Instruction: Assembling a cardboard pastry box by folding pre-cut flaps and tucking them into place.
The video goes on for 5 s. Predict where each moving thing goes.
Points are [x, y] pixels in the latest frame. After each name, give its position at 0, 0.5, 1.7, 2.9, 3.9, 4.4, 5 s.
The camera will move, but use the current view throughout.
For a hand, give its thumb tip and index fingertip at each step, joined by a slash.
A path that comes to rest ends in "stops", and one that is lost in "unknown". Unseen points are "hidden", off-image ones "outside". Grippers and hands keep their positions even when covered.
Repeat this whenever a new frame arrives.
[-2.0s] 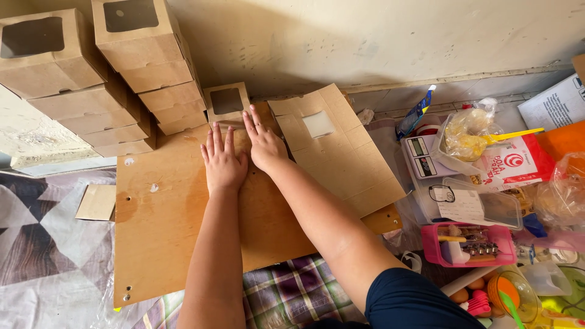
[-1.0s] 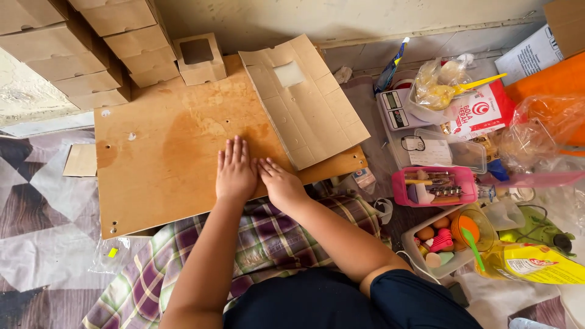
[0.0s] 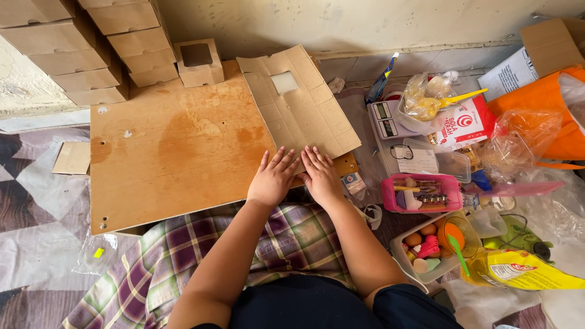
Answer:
flat brown cardboard box blank with window: [298, 107] [299, 120] [236, 147] [219, 146] [213, 138] stops
left hand: [294, 177]/[299, 160] [290, 188]/[297, 181] [235, 227]/[218, 213] [223, 222]/[200, 210] [217, 199]/[210, 197] [215, 193]/[204, 179] [213, 193]/[204, 180]
right hand: [298, 174]/[300, 150] [311, 188]/[299, 173] [270, 201]/[266, 196] [246, 214]/[233, 192] [249, 190]/[248, 192] [240, 190]/[244, 177] [242, 190]/[241, 162]

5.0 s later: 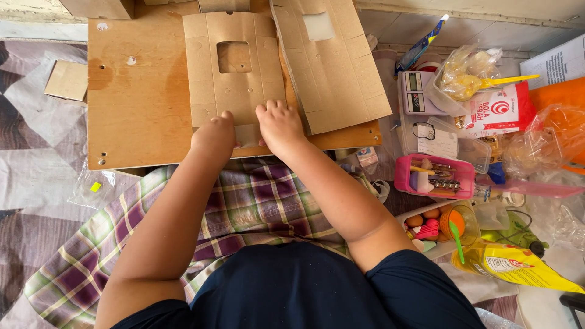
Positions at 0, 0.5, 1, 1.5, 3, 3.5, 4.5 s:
left hand: [231, 144]/[223, 129] [247, 150]/[224, 136] [247, 153]/[226, 136] [249, 147]/[227, 134] [227, 148]/[221, 137] [234, 146]/[221, 139] [247, 144]/[226, 132]
right hand: [260, 145]/[263, 115] [250, 145]/[267, 134] [253, 146]/[263, 134] [257, 138]/[261, 136] [268, 152]/[279, 134] [258, 146]/[276, 138] [254, 145]/[276, 128]

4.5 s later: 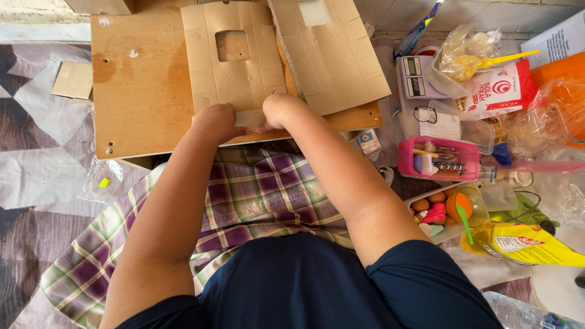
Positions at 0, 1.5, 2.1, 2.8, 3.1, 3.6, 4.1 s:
left hand: [248, 135]/[227, 124] [234, 156]/[227, 130] [209, 144]/[211, 148] [216, 137]/[206, 133] [235, 141]/[226, 127] [242, 145]/[239, 128] [230, 128]/[229, 124]
right hand: [254, 135]/[276, 117] [283, 144]/[275, 120] [255, 153]/[238, 124] [252, 158]/[235, 130] [253, 158]/[236, 130] [257, 156]/[239, 126] [257, 157]/[241, 128]

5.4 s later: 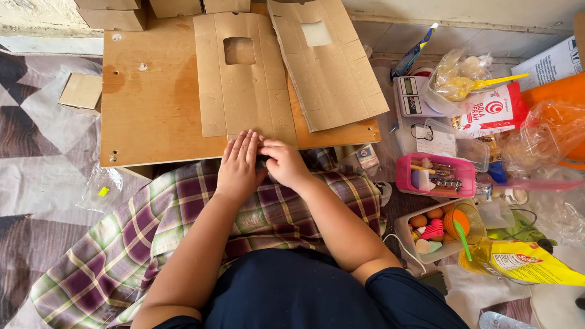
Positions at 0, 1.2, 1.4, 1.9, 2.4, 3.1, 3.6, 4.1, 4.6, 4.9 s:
left hand: [266, 170]/[256, 133] [261, 164]/[256, 142] [258, 166]/[253, 138] [257, 163]/[258, 138] [257, 164]/[258, 140] [256, 163]/[256, 139] [254, 163]/[255, 138] [255, 162]/[255, 138] [254, 159]/[256, 139] [248, 154]/[239, 138]
right hand: [270, 157]/[256, 151] [271, 179]/[263, 146] [271, 178]/[261, 148] [271, 178]/[259, 150] [278, 172]/[269, 140] [278, 152]/[271, 130] [278, 165]/[270, 134] [276, 160]/[269, 135] [270, 161]/[270, 132] [269, 162]/[268, 124]

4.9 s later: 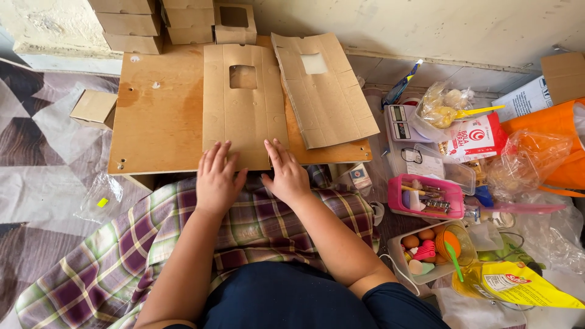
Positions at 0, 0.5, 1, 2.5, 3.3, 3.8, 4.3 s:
flat brown cardboard box blank with window: [244, 106] [247, 108] [250, 137] [256, 148] [248, 134] stops
left hand: [247, 167]/[239, 152] [229, 177]/[221, 157] [194, 173]/[213, 158] [229, 180]/[233, 170] [231, 164]/[206, 151] [238, 174]/[247, 166] [242, 175]/[254, 164]
right hand: [266, 176]/[266, 139] [277, 172]/[284, 160] [294, 192]/[293, 190] [284, 180]/[285, 155] [269, 159]/[297, 138] [269, 163]/[267, 170] [269, 175]/[257, 163]

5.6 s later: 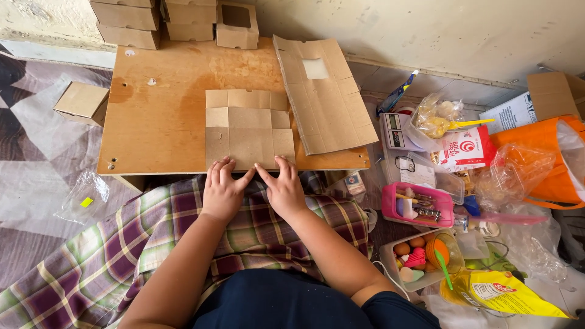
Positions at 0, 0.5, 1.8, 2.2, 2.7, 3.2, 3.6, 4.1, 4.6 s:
flat brown cardboard box blank with window: [249, 131] [251, 132] [252, 132] [253, 132] [251, 131] [252, 130] [252, 126] [244, 99] [253, 122]
left hand: [241, 173]/[254, 167] [244, 172]/[245, 171] [241, 176]/[247, 166] [244, 173]/[249, 168] [246, 174]/[260, 166] [248, 175]/[261, 164] [248, 176]/[261, 163] [238, 175]/[237, 152] [235, 174]/[221, 153]
right hand: [271, 182]/[257, 163] [279, 182]/[269, 167] [277, 182]/[269, 166] [277, 181]/[270, 166] [274, 180]/[262, 165] [268, 151]/[262, 141] [259, 121]/[263, 91] [269, 122]/[272, 124] [263, 192]/[273, 177]

